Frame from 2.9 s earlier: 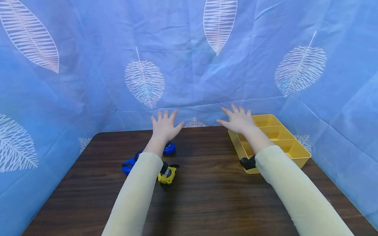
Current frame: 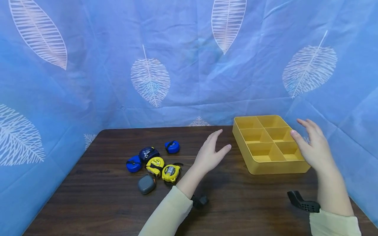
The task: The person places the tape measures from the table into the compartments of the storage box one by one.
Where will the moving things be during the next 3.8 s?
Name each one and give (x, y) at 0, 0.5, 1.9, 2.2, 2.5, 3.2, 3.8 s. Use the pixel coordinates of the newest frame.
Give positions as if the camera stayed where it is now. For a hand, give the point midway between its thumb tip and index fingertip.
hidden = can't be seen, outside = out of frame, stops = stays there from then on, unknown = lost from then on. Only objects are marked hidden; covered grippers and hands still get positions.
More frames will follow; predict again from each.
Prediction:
left hand: (231, 137) (239, 138) (255, 150) (259, 151) (261, 152) (260, 153) (259, 154)
right hand: (300, 124) (309, 127) (315, 141) (313, 143) (312, 145) (312, 146) unknown

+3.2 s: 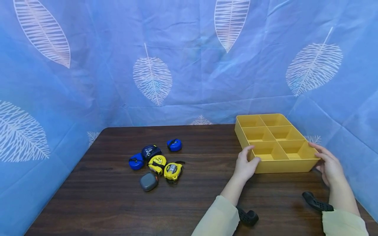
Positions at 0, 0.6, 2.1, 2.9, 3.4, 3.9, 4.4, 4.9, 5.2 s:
yellow compartment storage box: (275, 139) (276, 140) (265, 143) (260, 146) (255, 147) (250, 148) (244, 150) (240, 152) (237, 154)
left hand: (262, 152) (261, 153) (249, 157) (242, 154) (236, 155) (230, 156) (224, 159) (219, 162) (216, 163)

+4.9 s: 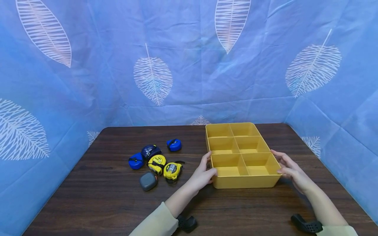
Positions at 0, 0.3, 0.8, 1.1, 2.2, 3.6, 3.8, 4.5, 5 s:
yellow compartment storage box: (240, 152) (237, 154) (232, 155) (230, 156) stops
left hand: (219, 162) (216, 163) (210, 166) (208, 167) (207, 167) (204, 165) (202, 162) (190, 157) (180, 154)
right hand: (277, 159) (275, 160) (270, 162) (269, 164) stops

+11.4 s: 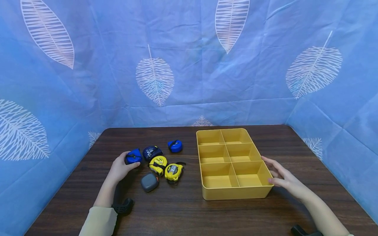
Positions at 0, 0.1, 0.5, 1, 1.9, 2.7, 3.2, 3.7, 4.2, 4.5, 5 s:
blue tape measure: (133, 157) (133, 157) (134, 156) (135, 155) (139, 150) (149, 146) (156, 145) (161, 143) (169, 140) (174, 138) (182, 135)
left hand: (139, 157) (139, 156) (140, 155) (141, 155) (144, 150) (154, 146) (162, 145) (167, 143) (175, 140) (180, 138) (189, 135)

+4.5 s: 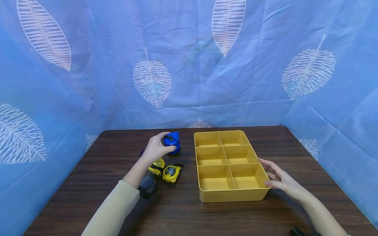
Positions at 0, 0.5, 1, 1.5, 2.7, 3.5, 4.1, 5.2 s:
blue tape measure: (171, 140) (180, 136) (188, 136) (192, 136) (198, 137) (201, 138) (203, 139) (204, 142)
left hand: (178, 139) (186, 136) (194, 136) (198, 135) (204, 136) (207, 137) (208, 138) (208, 141)

